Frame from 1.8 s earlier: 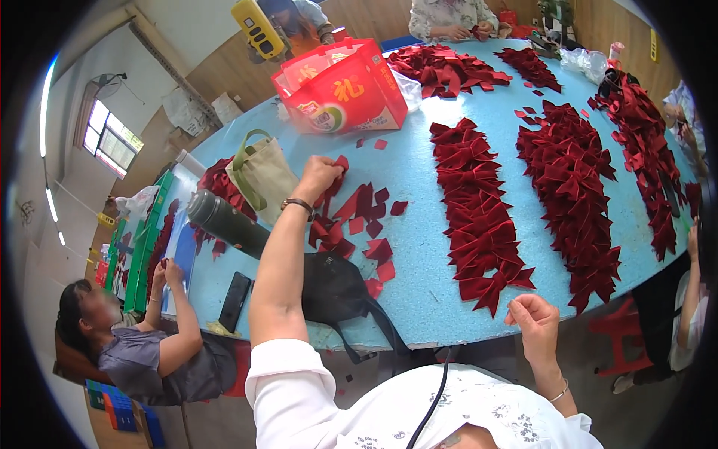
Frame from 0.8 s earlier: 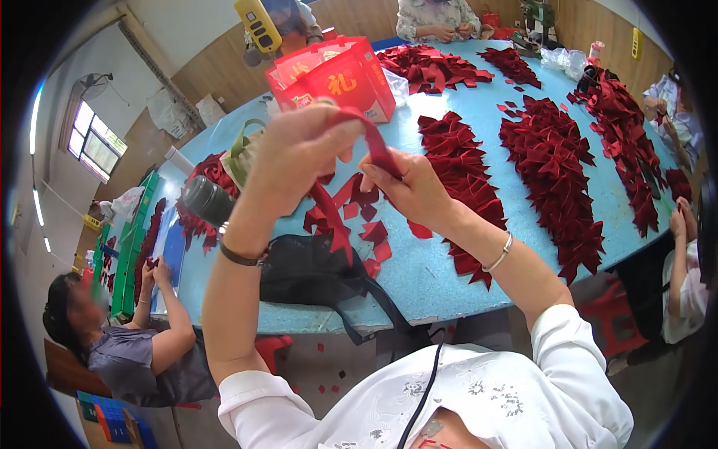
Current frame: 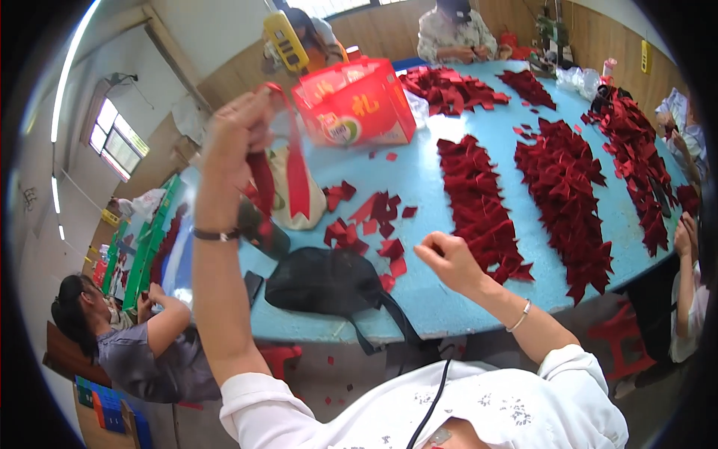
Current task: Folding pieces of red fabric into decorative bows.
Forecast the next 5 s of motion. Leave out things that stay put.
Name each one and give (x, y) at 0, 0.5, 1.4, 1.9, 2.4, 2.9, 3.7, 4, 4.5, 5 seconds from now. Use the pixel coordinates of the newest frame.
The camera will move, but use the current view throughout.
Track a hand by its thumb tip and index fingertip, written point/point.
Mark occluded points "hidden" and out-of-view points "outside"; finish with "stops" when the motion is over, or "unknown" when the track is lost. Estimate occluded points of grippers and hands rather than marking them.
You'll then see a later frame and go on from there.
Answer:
red velvet ribbon strip: (276, 112) (337, 174) (341, 164) (324, 143) (472, 249) (502, 270) (441, 254) (409, 255) (415, 236) (420, 228)
left hand: (259, 91)/(262, 103) (328, 109)/(347, 120) (285, 81)/(290, 77) (318, 96)/(352, 112) (466, 303)/(466, 303) (455, 243)/(464, 224) (416, 239)/(408, 274) (407, 225)/(424, 247) (414, 221)/(423, 219) (409, 201)/(419, 192)
right hand: (417, 245)/(419, 256) (388, 199)/(381, 182) (445, 284)/(443, 299) (453, 271)/(435, 270) (506, 182)/(476, 177) (493, 243)/(476, 244) (457, 259)/(438, 255) (434, 262)/(417, 253) (422, 232)/(409, 219) (427, 231)/(425, 213)

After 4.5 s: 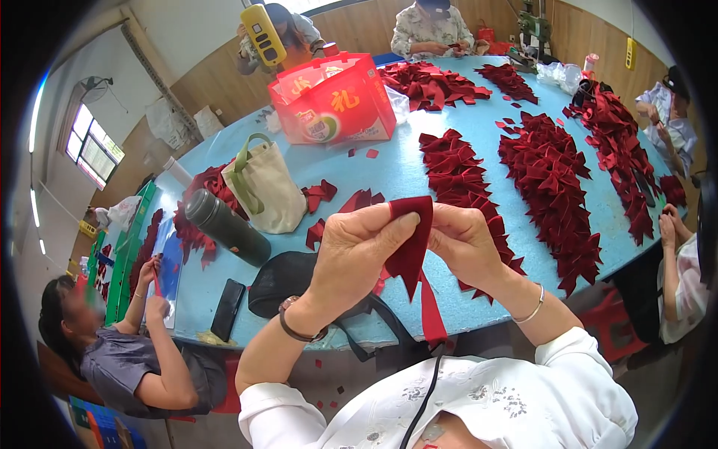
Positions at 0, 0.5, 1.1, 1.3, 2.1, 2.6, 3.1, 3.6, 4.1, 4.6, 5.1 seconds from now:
red velvet ribbon strip: (412, 238) (417, 229) (426, 211) (438, 224) (433, 226) (432, 226) (389, 232) (416, 230) (421, 257) (405, 263) (404, 281)
left hand: (413, 223)/(421, 220) (405, 201)/(414, 191) (420, 215)/(427, 197) (433, 230)/(439, 205) (430, 248)/(429, 214) (435, 244)/(426, 227) (380, 200)/(395, 194) (407, 214)/(415, 196) (386, 225)/(404, 220) (386, 245)/(391, 239) (388, 273)/(393, 276)
right hand: (418, 233)/(403, 219) (424, 232)/(420, 213) (432, 228)/(429, 211) (439, 232)/(435, 214) (435, 233)/(434, 218) (443, 239)/(436, 230) (415, 253)/(404, 231) (426, 233)/(414, 223) (434, 258)/(425, 247) (415, 266)/(408, 265) (416, 275)/(416, 276)

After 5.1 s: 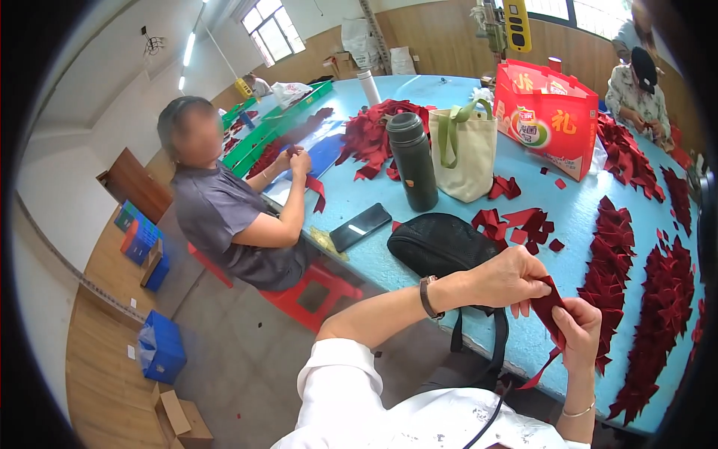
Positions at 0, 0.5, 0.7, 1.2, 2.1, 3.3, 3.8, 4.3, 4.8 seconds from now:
red velvet ribbon strip: (547, 309) (544, 314) (544, 314) (539, 307) (550, 316) (537, 311) (513, 289) (526, 283) (527, 270)
left hand: (548, 293)/(545, 298) (546, 300)/(542, 301) (543, 297)/(540, 299) (531, 288)/(534, 289) (545, 301)/(550, 291) (530, 291)/(536, 295) (506, 265)/(516, 268) (515, 256)/(527, 263) (514, 253)/(523, 254)
right hand: (556, 310)/(553, 311) (552, 312)/(551, 313) (551, 311)/(550, 312) (552, 309)/(547, 304) (557, 313)/(564, 310) (531, 322)/(535, 306) (502, 304)/(510, 297) (509, 305)/(510, 291) (513, 291)/(513, 275)

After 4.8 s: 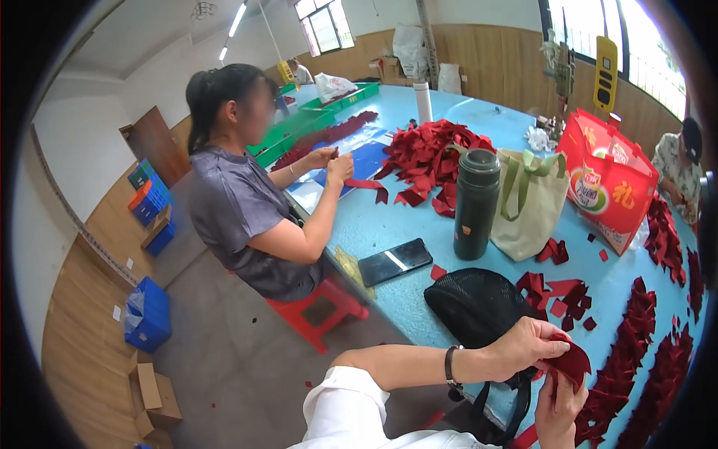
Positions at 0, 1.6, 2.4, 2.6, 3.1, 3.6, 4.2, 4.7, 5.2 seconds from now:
red velvet ribbon strip: (570, 361) (585, 351) (577, 402) (581, 405) (598, 394) (617, 345) (597, 404) (589, 401) (585, 401)
left hand: (565, 344)/(570, 344) (590, 331)/(598, 319) (591, 378)/(599, 367) (591, 390)/(603, 377) (623, 361)/(628, 353) (664, 275)/(668, 261) (608, 387)/(614, 375) (598, 387)/(601, 375) (592, 393)/(595, 380)
right hand: (549, 378)/(556, 364) (558, 396)/(577, 379) (564, 404)/(571, 396) (561, 416)/(578, 397) (561, 426)/(564, 413) (536, 445)/(531, 435) (579, 419)/(590, 394) (573, 408)/(583, 392) (568, 407)/(575, 394)

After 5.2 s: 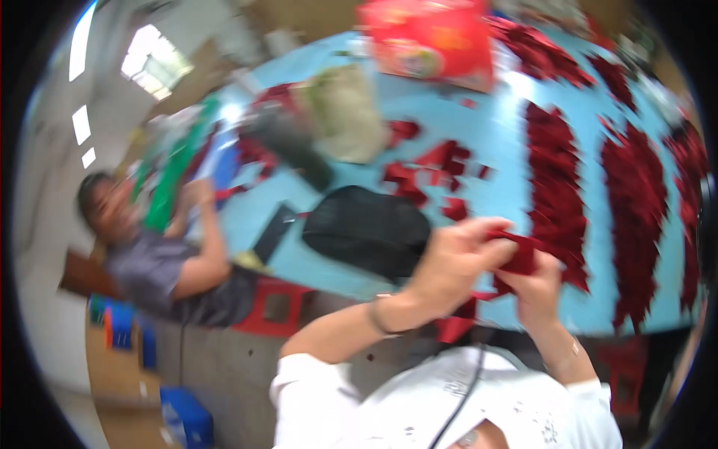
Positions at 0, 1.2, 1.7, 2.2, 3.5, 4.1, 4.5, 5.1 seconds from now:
red velvet ribbon strip: (512, 256) (475, 283) (481, 275) (527, 271) (503, 237) (505, 245) (506, 248) (509, 285)
left hand: (508, 246)/(509, 228) (495, 247)/(499, 212) (481, 273)/(477, 238) (522, 274)/(530, 245) (497, 228)/(502, 218) (501, 231)/(504, 222) (501, 235)/(503, 227) (511, 273)/(518, 265)
right hand: (496, 271)/(497, 253) (602, 288)/(601, 258) (488, 269)/(493, 260) (534, 278)/(539, 265) (498, 262)/(498, 259) (495, 267)/(493, 259) (492, 270)/(489, 261) (497, 279)/(497, 260)

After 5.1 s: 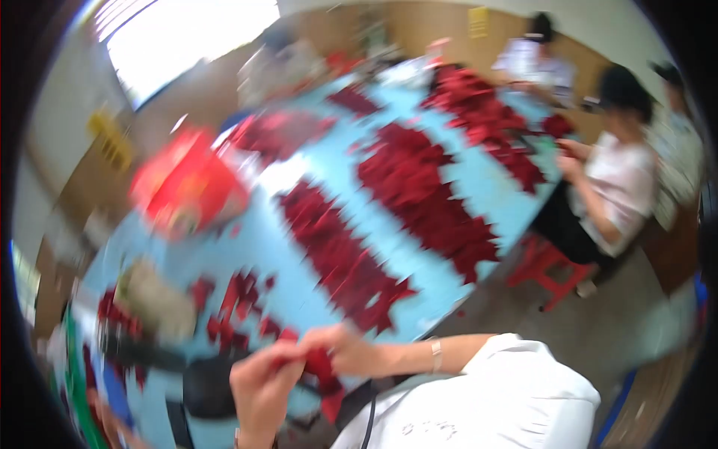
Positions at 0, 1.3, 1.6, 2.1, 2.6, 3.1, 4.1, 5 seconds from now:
red velvet ribbon strip: (317, 365) (289, 343) (298, 351) (265, 361) (228, 363) (237, 375) (264, 383) (279, 381)
left hand: (300, 362)/(300, 353) (301, 381)/(289, 356) (302, 372)/(298, 354) (220, 344)/(218, 332) (214, 363)/(210, 352) (221, 384)/(209, 363) (241, 370)/(218, 360) (246, 371)/(243, 353)
right hand: (315, 364)/(300, 353) (280, 313)/(263, 289) (318, 332)/(283, 304) outside unknown

